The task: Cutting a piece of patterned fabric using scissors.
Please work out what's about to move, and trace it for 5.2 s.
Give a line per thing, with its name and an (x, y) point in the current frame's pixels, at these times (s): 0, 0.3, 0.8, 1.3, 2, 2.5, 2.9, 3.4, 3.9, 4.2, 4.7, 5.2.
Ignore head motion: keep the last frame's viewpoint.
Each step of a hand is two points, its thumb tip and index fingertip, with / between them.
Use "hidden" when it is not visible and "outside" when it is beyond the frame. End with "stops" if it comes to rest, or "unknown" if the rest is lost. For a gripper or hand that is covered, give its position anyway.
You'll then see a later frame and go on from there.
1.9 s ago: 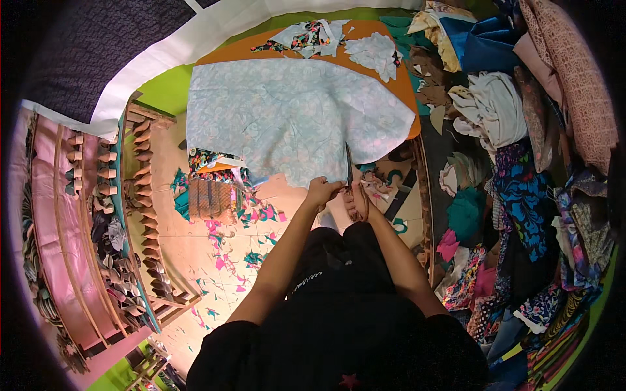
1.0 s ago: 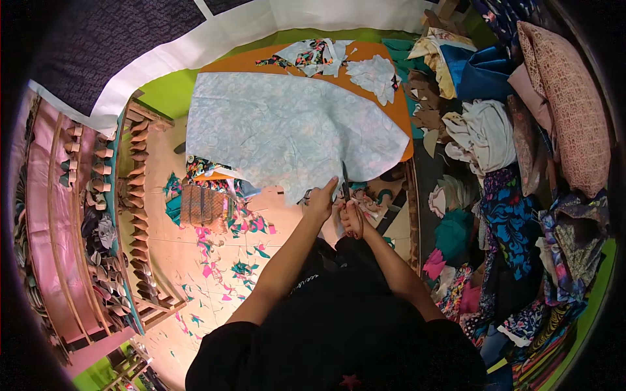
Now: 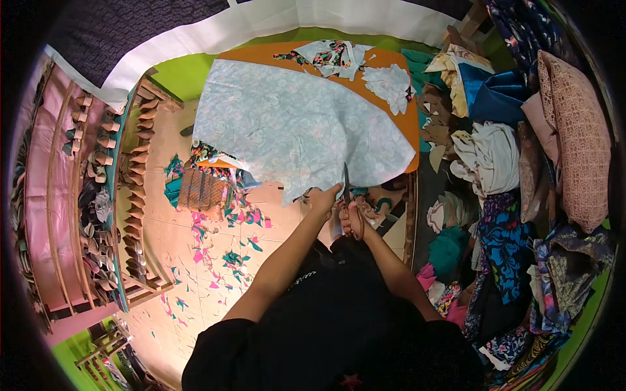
large scissors: (348, 200) (345, 200) (345, 199) (345, 200) (346, 201) (347, 200) (351, 200) (353, 195) (353, 192) stops
right hand: (349, 201)/(339, 209) (350, 199)/(337, 208) (350, 198)/(338, 209) (352, 198)/(337, 208) (348, 198)/(338, 210) (349, 200)/(341, 210) (352, 199)/(345, 210) (357, 195)/(348, 207) (356, 192)/(353, 207) (359, 192)/(355, 200) stops

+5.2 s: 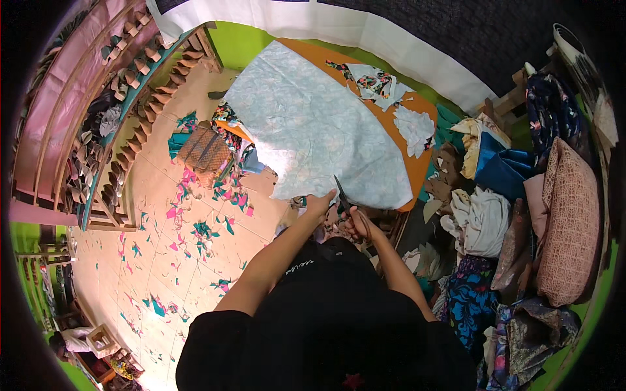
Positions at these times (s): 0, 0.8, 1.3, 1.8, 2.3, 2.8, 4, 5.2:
right hand: (354, 205)/(344, 218) (353, 202)/(346, 215) (348, 201)/(347, 212) (348, 194)/(346, 209) stops

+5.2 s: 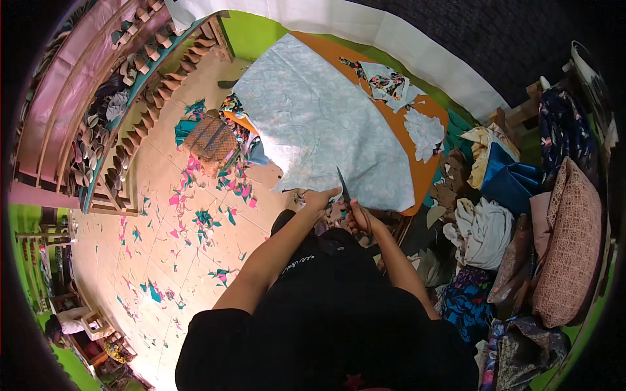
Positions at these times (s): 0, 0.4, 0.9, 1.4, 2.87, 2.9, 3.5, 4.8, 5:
large scissors: (349, 199) (348, 201) (346, 199) (349, 204) (339, 212) (339, 211) (338, 203) (340, 200) (340, 197)
left hand: (336, 188)/(327, 192) (335, 187)/(328, 190) (336, 189)/(330, 191) (331, 183)/(327, 184) (327, 191)/(320, 187) (328, 194)/(320, 189) (325, 194)/(319, 200) (319, 195)/(319, 196) (321, 183)/(321, 186)
right hand: (353, 197)/(342, 212) (351, 200)/(342, 212) (348, 198)/(342, 210) (346, 210)/(351, 220) (347, 210)/(336, 231) (346, 208)/(334, 229) (341, 202)/(333, 223) (342, 199)/(351, 221) (342, 197)/(349, 218)

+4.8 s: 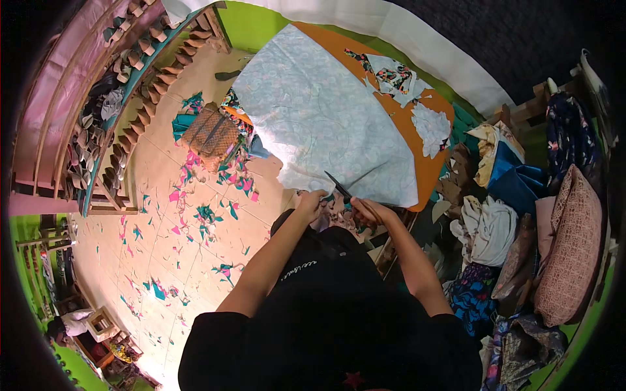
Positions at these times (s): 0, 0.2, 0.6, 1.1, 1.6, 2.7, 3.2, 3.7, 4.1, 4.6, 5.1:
large pale blue patterned fabric: (320, 119) (320, 118) (319, 119) (315, 114) (314, 106) (342, 79) (350, 95) (340, 106) (334, 107) stops
large scissors: (350, 197) (349, 194) (351, 193) (349, 184) (361, 80) (412, 38) (416, 83) (351, 146) (353, 153) (302, 201) (297, 177)
left hand: (327, 191)/(327, 192) (329, 179)/(329, 182) (328, 181)/(316, 176) (317, 172)/(311, 172) (311, 157)/(296, 143) (300, 118)/(303, 103) (296, 158)/(299, 145) (289, 167)/(287, 165) (283, 164)/(281, 160) stops
right hand: (353, 196)/(360, 217) (352, 195)/(358, 215) (356, 184)/(358, 207) (352, 178)/(358, 199) (346, 89)/(360, 96) (406, 43)/(411, 47) (407, 87)/(416, 93) (346, 154)/(359, 152) (344, 165)/(357, 167) (302, 199)/(298, 222) (297, 178)/(291, 198)

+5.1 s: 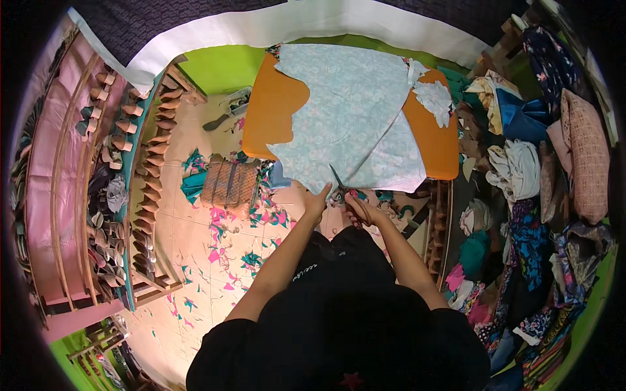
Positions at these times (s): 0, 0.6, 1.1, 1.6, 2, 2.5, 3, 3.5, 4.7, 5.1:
large scissors: (345, 193) (340, 191) (343, 190) (342, 188) (342, 186) (338, 185) (338, 184) (334, 183) (331, 189) (325, 192)
left hand: (330, 183)/(325, 187) (328, 185)/(318, 187) (333, 189)/(324, 192) (334, 189)/(323, 195) (337, 190)/(325, 196) (337, 194)/(329, 196) (335, 199)/(328, 197) (312, 184)/(311, 187) (316, 181)/(317, 178) (316, 184)/(318, 184)
right hand: (347, 194)/(347, 213) (343, 192)/(340, 211) (345, 192)/(348, 208) (346, 190)/(348, 208) (343, 187)/(350, 204) (340, 184)/(346, 202) (338, 184)/(343, 200) (336, 185)/(342, 203) (328, 200)/(330, 207) (323, 201)/(324, 210)

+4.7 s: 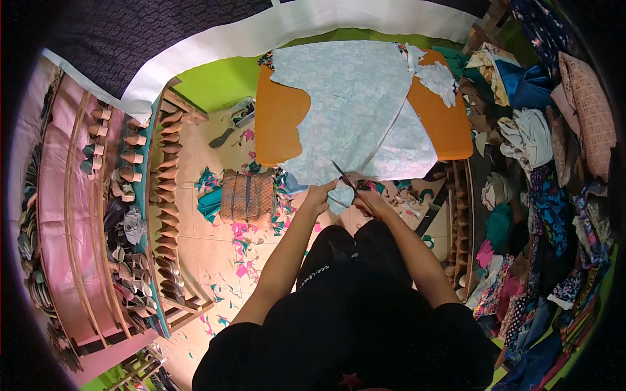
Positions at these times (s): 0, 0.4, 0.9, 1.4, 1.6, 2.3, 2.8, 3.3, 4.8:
left hand: (338, 180)/(337, 178) (338, 184)/(340, 184) (333, 177)/(333, 178) (336, 182)/(334, 180) (336, 181)/(334, 180) (333, 183)/(330, 184) (336, 186)/(334, 187) (337, 186)/(334, 188) (333, 194)/(331, 195)
right hand: (352, 198)/(356, 204) (348, 199)/(350, 208) (347, 197)/(346, 206) (346, 200)/(344, 208) (348, 202)/(345, 210) (349, 200)/(351, 219) (351, 196)/(345, 207) (353, 200)/(349, 215) (354, 196)/(361, 213)

